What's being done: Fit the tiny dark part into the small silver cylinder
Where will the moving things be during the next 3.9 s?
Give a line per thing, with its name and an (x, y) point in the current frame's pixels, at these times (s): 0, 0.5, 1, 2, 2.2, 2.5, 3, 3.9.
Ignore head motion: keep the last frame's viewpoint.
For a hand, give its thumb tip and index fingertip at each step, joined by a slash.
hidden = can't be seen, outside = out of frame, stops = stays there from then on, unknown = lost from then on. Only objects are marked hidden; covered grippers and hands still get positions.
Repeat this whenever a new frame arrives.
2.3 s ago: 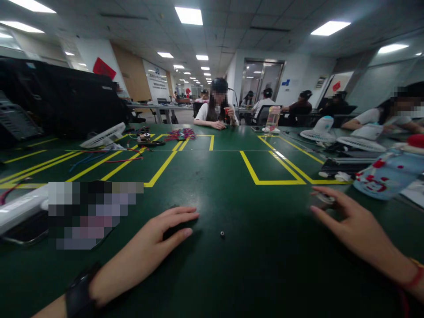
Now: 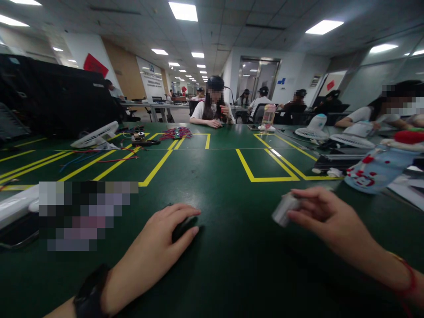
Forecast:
small silver cylinder: (286, 209) (223, 234) (201, 209) (221, 245) (222, 252) (225, 263) (226, 266) (225, 245)
tiny dark part: hidden hidden hidden (218, 209) (225, 219) (233, 235) (226, 234) (217, 232)
left hand: (198, 231)/(203, 214) (224, 244)/(228, 217) (203, 209)/(198, 211) (212, 226)/(246, 263) (216, 242)/(240, 264) (221, 270)/(237, 278) (222, 279)/(238, 276) (213, 232)/(221, 236)
right hand: (292, 214)/(291, 196) (224, 213)/(214, 223) (237, 221)/(216, 208) (233, 220)/(215, 206) (233, 228)/(218, 216) (236, 226)/(234, 230) (236, 233)/(233, 239) (225, 276)/(211, 224)

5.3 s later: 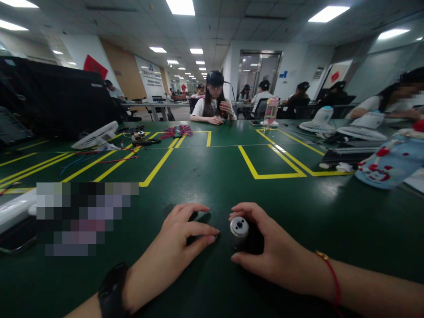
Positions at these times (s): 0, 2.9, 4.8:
small silver cylinder: (238, 232) (354, 193) hidden
left hand: (212, 236)/(221, 234) (178, 205)/(183, 202) (183, 214)/(189, 207)
right hand: (239, 260)/(234, 212) (363, 195)/(360, 180) unknown

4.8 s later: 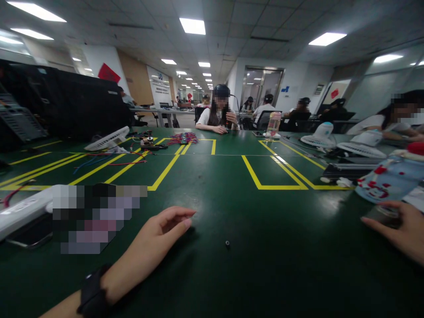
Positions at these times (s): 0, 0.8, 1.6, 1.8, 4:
small silver cylinder: hidden (370, 220) (335, 211) (327, 209) (368, 222)
left hand: (193, 219)/(198, 213) (194, 222)/(197, 220) (194, 224)/(199, 225) (197, 232)/(204, 231) (178, 228)/(187, 226)

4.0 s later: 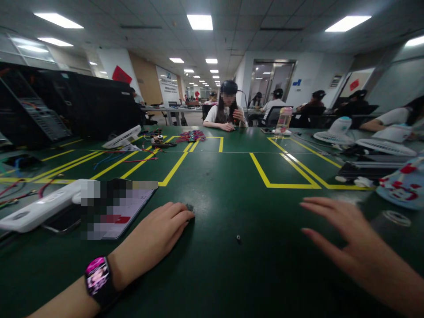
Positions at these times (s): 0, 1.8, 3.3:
small silver cylinder: (390, 224) hidden (348, 210)
left hand: (187, 223)/(196, 221) (189, 223)/(198, 215) (198, 217)/(202, 210)

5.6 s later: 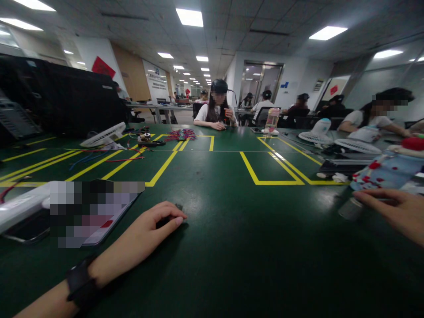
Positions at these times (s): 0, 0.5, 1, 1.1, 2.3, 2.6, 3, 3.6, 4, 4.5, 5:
small silver cylinder: (350, 209) (349, 206) (236, 228) (236, 229) (340, 206) (341, 207) (343, 209) (343, 209) (343, 209) (343, 209) (347, 210)
tiny dark part: hidden hidden (236, 223) (236, 223) (228, 235) (228, 235) hidden hidden hidden hidden hidden
left hand: (184, 219)/(188, 221) (184, 218)/(188, 220) (188, 217)/(191, 215) (201, 217)/(206, 213) (179, 206)/(183, 205) (185, 206)/(188, 210) (184, 209)/(186, 215) (186, 213)/(188, 217) stops
right hand: (358, 192)/(367, 199) (348, 207)/(353, 196) (238, 246)/(228, 212) (237, 248)/(235, 203) (334, 208)/(338, 195) (313, 211)/(325, 185) (249, 222)/(243, 222) (351, 195)/(353, 195) (351, 198)/(355, 200) (354, 197)/(356, 200) (347, 210)/(354, 204)

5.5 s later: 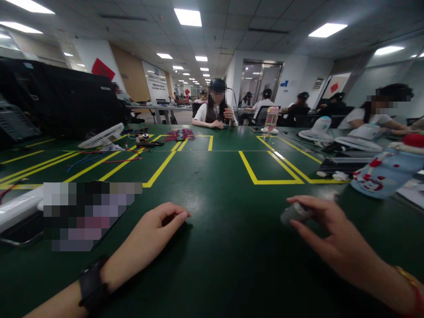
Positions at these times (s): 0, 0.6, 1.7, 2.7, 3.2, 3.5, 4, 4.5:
small silver cylinder: (294, 215) (239, 233) hidden (370, 214) (370, 214) (311, 224) (231, 238) (241, 239)
tiny dark part: hidden (238, 221) (228, 243) hidden hidden hidden hidden (223, 225)
left hand: (188, 213)/(192, 219) (235, 218)/(239, 226) (178, 207)/(182, 204) (187, 221)/(190, 219) (187, 224)/(191, 222) (187, 225)/(192, 225) (195, 228)/(200, 224) (224, 227)/(229, 230)
right hand: (300, 225)/(299, 200) (241, 254)/(239, 213) (328, 216)/(340, 187) unknown

